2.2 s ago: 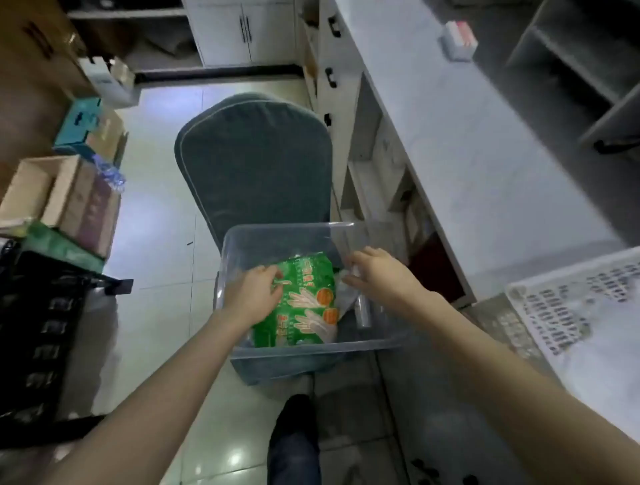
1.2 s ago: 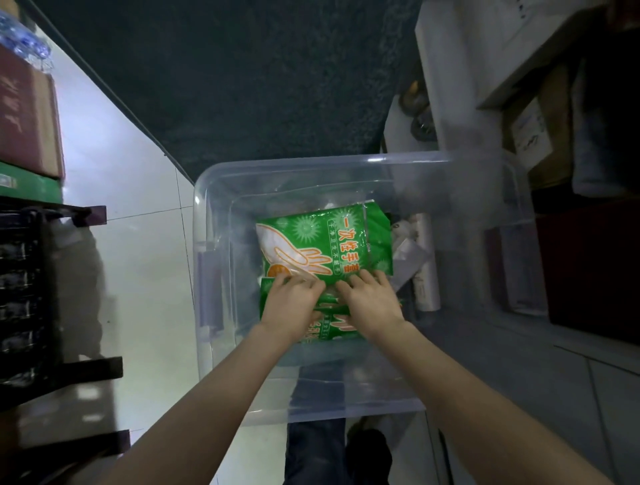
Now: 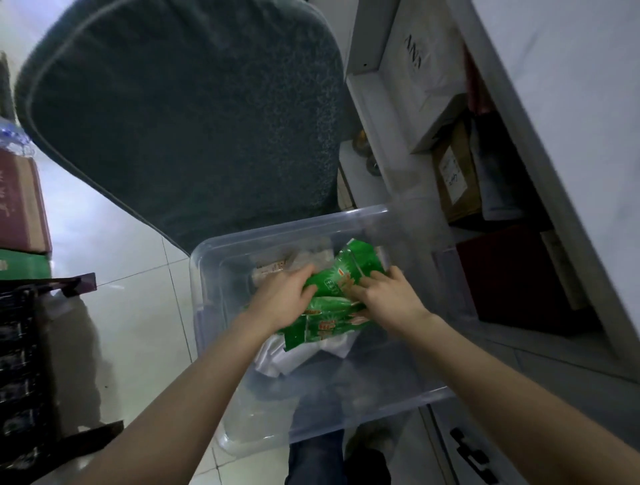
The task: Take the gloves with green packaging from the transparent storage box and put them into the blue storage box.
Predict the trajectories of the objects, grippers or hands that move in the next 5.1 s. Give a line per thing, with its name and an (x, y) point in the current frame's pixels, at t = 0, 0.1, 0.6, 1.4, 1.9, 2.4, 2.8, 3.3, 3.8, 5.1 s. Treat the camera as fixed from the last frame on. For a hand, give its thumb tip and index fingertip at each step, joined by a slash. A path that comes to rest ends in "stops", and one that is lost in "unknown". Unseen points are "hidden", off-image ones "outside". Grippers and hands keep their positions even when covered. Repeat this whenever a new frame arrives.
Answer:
green glove packet: (322, 322) (326, 322) (356, 351) hidden hidden outside stops
green glove packet: (338, 273) (353, 274) (386, 313) hidden hidden hidden hidden hidden hidden hidden
left hand: (315, 285)/(317, 274) (334, 288)/(331, 280) (357, 343)/(377, 311) unknown
right hand: (360, 313)/(354, 295) (363, 311)/(359, 292) (422, 367)/(420, 294) unknown

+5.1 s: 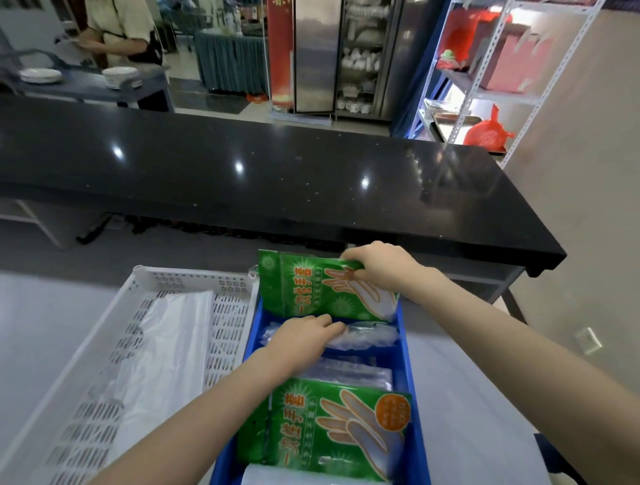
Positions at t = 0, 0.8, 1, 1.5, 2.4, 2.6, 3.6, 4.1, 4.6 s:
green glove packet: (328, 428) (328, 428) (328, 428) (328, 428) (319, 428) (333, 395) (367, 269) (329, 260) (321, 284)
loose clear plastic gloves: (340, 336) (338, 326) (341, 324) (335, 316) (334, 320) (334, 320) (338, 319) (340, 325) (337, 325)
left hand: (318, 338)/(344, 320) (337, 334)/(344, 301) (331, 330)/(333, 296) (327, 330)/(326, 287) (323, 411)/(307, 396) (331, 344)/(325, 344) (334, 318)/(312, 295) (324, 328)/(336, 315) (329, 326)/(342, 296)
right hand: (346, 273)/(339, 262) (346, 295)/(345, 270) (347, 297)/(343, 275) (354, 321)/(348, 295) (346, 427)/(351, 402) (363, 396)/(382, 378) (392, 268)/(402, 258) (357, 259)/(363, 246) (342, 294)/(344, 285)

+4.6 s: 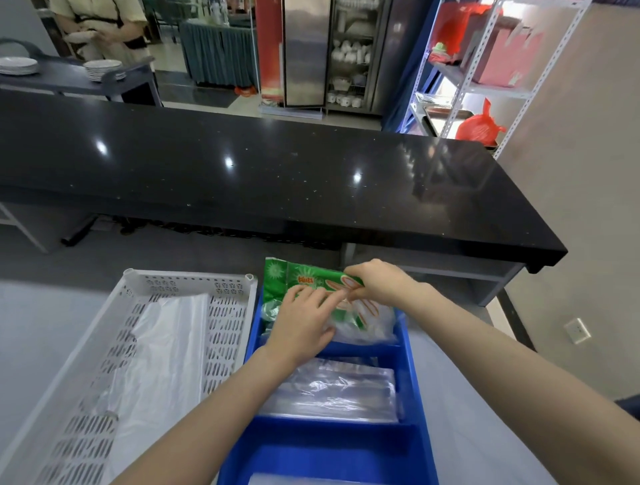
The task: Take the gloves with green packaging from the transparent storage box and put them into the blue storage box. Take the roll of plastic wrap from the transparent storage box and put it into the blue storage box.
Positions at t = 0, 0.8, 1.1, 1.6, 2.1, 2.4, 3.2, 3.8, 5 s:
loose clear plastic gloves: (340, 327) (333, 332) (327, 324) (325, 332) (312, 320) (334, 317) stops
left hand: (331, 328)/(343, 296) (329, 329)/(311, 333) (306, 318)/(308, 307) (310, 343)/(324, 323) (282, 351)/(290, 326) (124, 439)/(134, 423) outside outside outside
right hand: (344, 295)/(345, 285) (354, 329)/(352, 335) (357, 329)/(348, 312) (339, 330)/(335, 321) (335, 337)/(329, 317) (177, 406)/(170, 388) outside outside outside

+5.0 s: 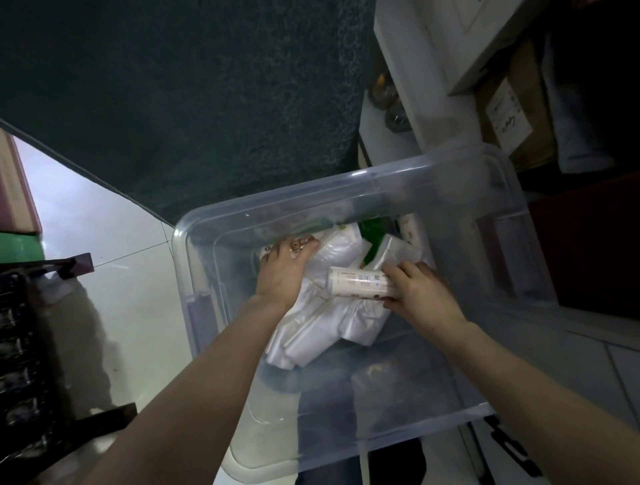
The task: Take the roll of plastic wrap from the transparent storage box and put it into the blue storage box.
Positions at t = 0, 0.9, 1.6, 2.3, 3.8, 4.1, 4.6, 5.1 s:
labelled plastic wrap roll: (366, 284) (380, 287) hidden hidden outside stops
labelled plastic wrap roll: (298, 246) (327, 251) hidden hidden hidden hidden hidden hidden
left hand: (294, 265)/(313, 237) (314, 286)/(311, 242) unknown
right hand: (384, 304)/(384, 270) (405, 320)/(411, 272) unknown

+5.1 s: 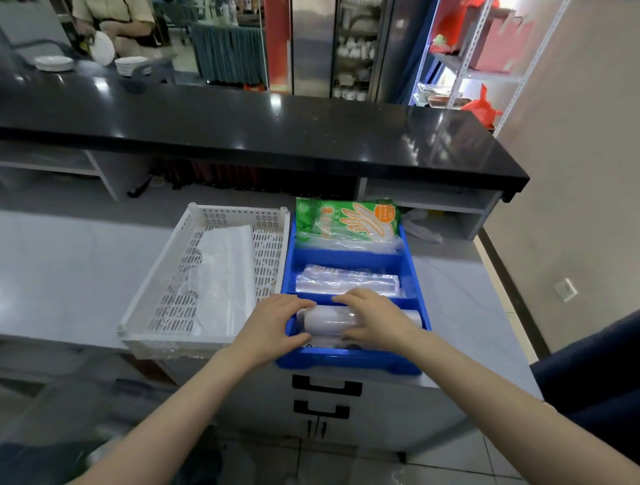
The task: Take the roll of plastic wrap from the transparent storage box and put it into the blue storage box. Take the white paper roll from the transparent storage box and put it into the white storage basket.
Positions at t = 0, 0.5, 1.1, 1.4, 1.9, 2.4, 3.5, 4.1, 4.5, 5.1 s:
short banded bundle of white plastic bags: (107, 483) (107, 483) (107, 483) (107, 483) (107, 483) outside outside (162, 369) (330, 275) (342, 276)
left hand: (308, 334)/(314, 301) (288, 330)/(292, 305) outside outside outside outside outside (143, 385)/(147, 342) (306, 284)/(318, 256) (333, 278)/(337, 261)
right hand: (342, 332)/(333, 295) (364, 334)/(356, 298) (111, 448)/(98, 431) outside outside outside outside/(10, 466) (200, 356)/(177, 328) (353, 272)/(343, 252) (364, 283)/(354, 271)

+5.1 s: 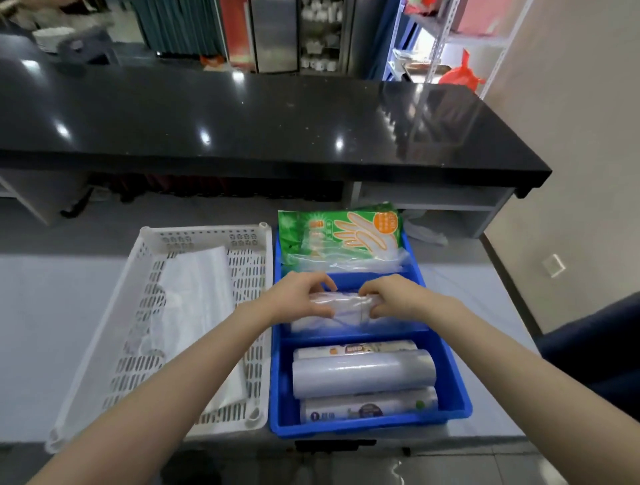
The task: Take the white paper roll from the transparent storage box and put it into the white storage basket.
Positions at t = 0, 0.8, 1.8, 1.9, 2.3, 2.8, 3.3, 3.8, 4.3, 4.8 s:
short banded bundle of white plastic bags: (345, 311) (337, 313) hidden hidden hidden hidden hidden (365, 309) stops
long white rolled bundles: outside outside outside outside outside outside outside outside (118, 395) (180, 311)
left hand: (334, 317)/(337, 292) (309, 317)/(317, 295) outside outside outside outside outside outside (90, 424)/(68, 369) (180, 313)/(160, 288)
right hand: (371, 314)/(357, 297) (362, 313)/(350, 298) outside outside outside outside outside outside (131, 354)/(115, 330) (179, 313)/(180, 289)

